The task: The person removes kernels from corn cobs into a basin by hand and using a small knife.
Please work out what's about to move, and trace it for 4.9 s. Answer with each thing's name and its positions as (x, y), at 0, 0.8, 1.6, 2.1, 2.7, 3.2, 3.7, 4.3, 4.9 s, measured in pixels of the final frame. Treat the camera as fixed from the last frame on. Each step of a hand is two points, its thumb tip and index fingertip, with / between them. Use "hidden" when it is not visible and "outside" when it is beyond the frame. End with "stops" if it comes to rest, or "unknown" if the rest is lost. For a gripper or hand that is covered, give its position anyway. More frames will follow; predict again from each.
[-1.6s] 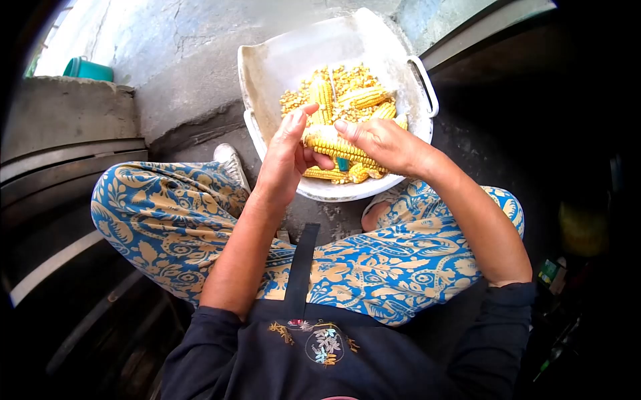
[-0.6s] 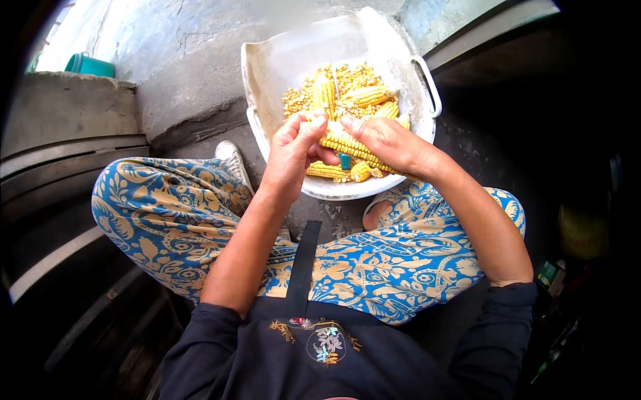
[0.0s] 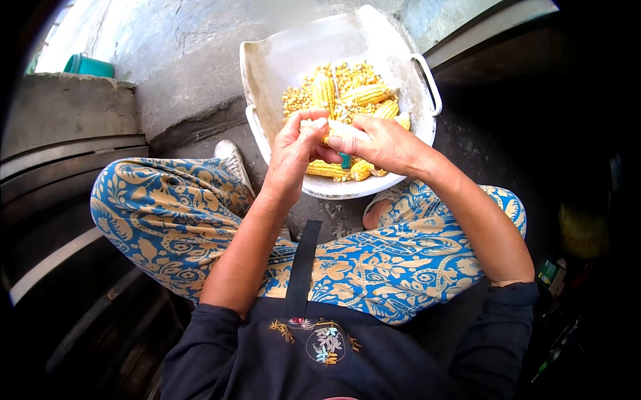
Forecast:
long partly shelled corn cob: (349, 143) (350, 143) (340, 132) (332, 122) (342, 128) (334, 125) (324, 117) (323, 112) (338, 119)
left hand: (322, 123)/(327, 115) (324, 125)/(333, 118) (297, 115)/(305, 109) (275, 111)/(284, 103) (275, 112)/(282, 102) (262, 112)/(273, 102) (244, 109)/(255, 100) (235, 108)/(246, 99) (253, 110)/(262, 101)
right hand: (334, 134)/(356, 147) (338, 130)/(355, 148) (351, 113)/(353, 131) (355, 113)/(366, 134) (366, 94)/(368, 130) (370, 104)/(371, 133) (372, 114)/(383, 130) (388, 106)/(377, 116) (390, 96)/(391, 119)

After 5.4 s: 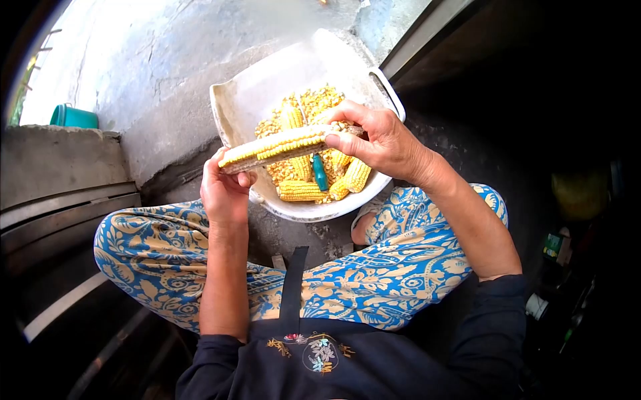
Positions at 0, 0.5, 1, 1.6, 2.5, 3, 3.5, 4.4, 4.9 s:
long partly shelled corn cob: (288, 146) (293, 148) (294, 153) (291, 156) (255, 167) (256, 171) (266, 174) (282, 179) (295, 191)
left hand: (218, 153)/(229, 148) (221, 152)/(231, 146) (228, 154)/(241, 149) (222, 149)/(240, 146) (183, 133)/(197, 150) (189, 136)/(202, 153) (202, 137)/(217, 154) (218, 136)/(235, 149) (227, 139)/(242, 155)
right hand: (329, 140)/(334, 131) (339, 112)/(336, 135) (320, 160)/(331, 142) (319, 156)/(331, 155) (282, 148)/(288, 177) (281, 160)/(291, 165) (277, 160)/(287, 168) (274, 178)/(289, 168) (284, 168)/(287, 172)

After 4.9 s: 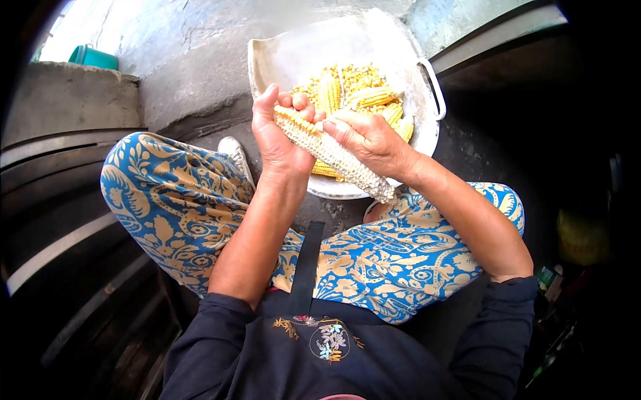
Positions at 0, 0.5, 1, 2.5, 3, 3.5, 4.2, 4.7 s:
long partly shelled corn cob: (334, 154) (346, 145) (345, 158) (319, 124) (330, 92) hidden hidden hidden
green-handled knife tool: (363, 135) (363, 135) (363, 135) (363, 135) (363, 135) (363, 135) (350, 128) (416, 103)
left hand: (272, 86)/(283, 106) (282, 85)/(301, 104) (282, 84)/(305, 105) (263, 87)/(276, 90) (247, 92)/(242, 90) (283, 101)/(280, 92) (355, 152)/(335, 149) (371, 124)/(366, 114)
right hand: (329, 127)/(326, 133) (322, 135)/(323, 121) (331, 120)/(324, 122) (339, 148)/(343, 145) (360, 111)/(354, 94) (415, 39)/(398, 30) (449, 79)/(431, 63) (369, 115)/(382, 109)

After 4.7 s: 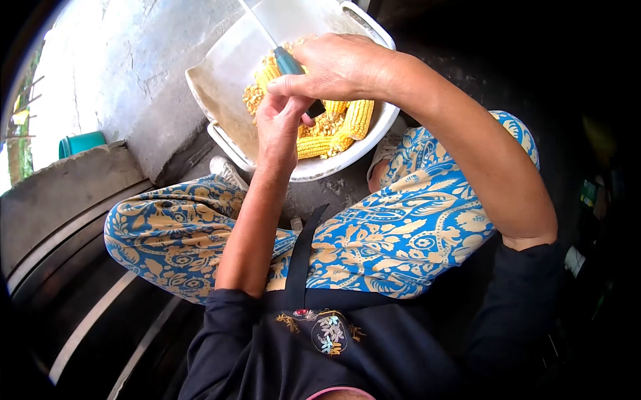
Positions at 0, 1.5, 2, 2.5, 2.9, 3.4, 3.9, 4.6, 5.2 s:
green-handled knife tool: (279, 51) (298, 108) (334, 62) (363, 98) (325, 82) hidden hidden hidden hidden
yellow corn cob: (312, 147) (204, 91) (245, 112) stops
yellow corn cob: (335, 107) (335, 107) (335, 107) (335, 107) (313, 74) (320, 55) (318, 46) stops
yellow corn cob: hidden hidden hidden hidden hidden (314, 101) (313, 111) (266, 62) (277, 66)
left hand: (303, 91)/(300, 83) (203, 95)/(194, 96) (298, 125)/(292, 107) (288, 135)/(283, 116) (295, 125)/(286, 103) (305, 126)/(295, 107) (307, 132)/(294, 108) (274, 56)/(253, 52) (297, 151)/(295, 128)
right hand: (283, 85)/(309, 71) (317, 110)/(318, 99) (361, 66)/(356, 56) (375, 99)/(371, 95) (344, 90)/(344, 90) (336, 75)/(334, 75) (334, 74)/(330, 74) stops

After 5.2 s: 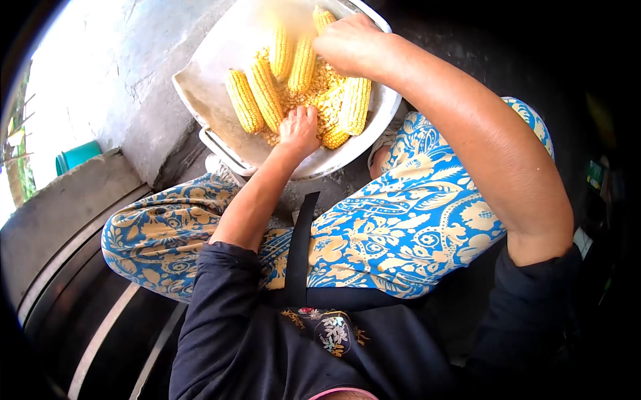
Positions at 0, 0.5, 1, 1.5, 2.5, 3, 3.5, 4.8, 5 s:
yellow corn cob: hidden hidden hidden hidden (292, 115) (272, 99) (237, 60) (231, 67) (231, 67)
left hand: (314, 138)/(310, 114) (316, 142)/(309, 115) (314, 143)/(309, 118) (312, 142)/(305, 120) (272, 133)/(276, 103) (252, 124)/(254, 98) (222, 79)/(214, 58) (299, 117)/(298, 105) (315, 125)/(308, 111)
right hand: (344, 56)/(338, 54) (341, 54)/(333, 51) (335, 62)/(331, 61) (331, 63)/(328, 61) (328, 65)/(324, 59) (334, 67)/(330, 58) (328, 65)/(327, 61) stops

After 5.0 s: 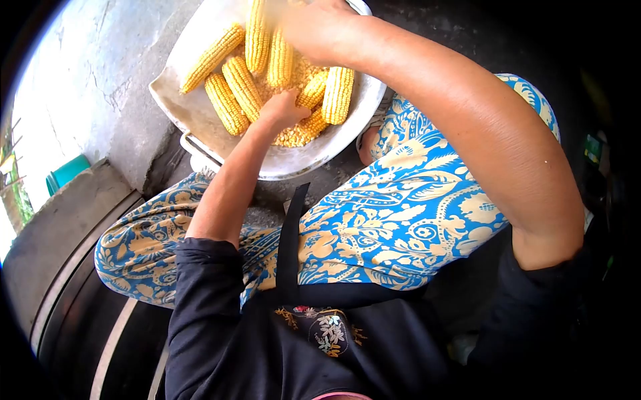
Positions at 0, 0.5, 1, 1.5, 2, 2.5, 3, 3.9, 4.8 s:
green-handled knife tool: hidden hidden hidden (298, 47) (308, 54) (316, 94) (324, 217) (281, 195) (282, 87)
yellow corn cob: (311, 90) (251, 68) (229, 57) stops
short yellow corn cob: (314, 123) (314, 123) (318, 117) (269, 102) (182, 125) (194, 129) (216, 128) (240, 139) (243, 129)
left hand: (306, 111)/(297, 97) (239, 93)/(242, 93) (322, 133)/(315, 110) (281, 116)/(269, 92) (167, 109)/(197, 82) (180, 107)/(202, 90) (199, 102)/(227, 95) (227, 122)/(250, 116) (232, 101)/(251, 92)
right hand: (308, 45)/(306, 39) (306, 46)/(306, 44) (300, 47)/(304, 49) (311, 42)/(313, 41) (318, 58)/(318, 46) (347, 123)/(333, 80) (349, 249)/(331, 214) (296, 220)/(286, 189) (310, 115)/(307, 88)

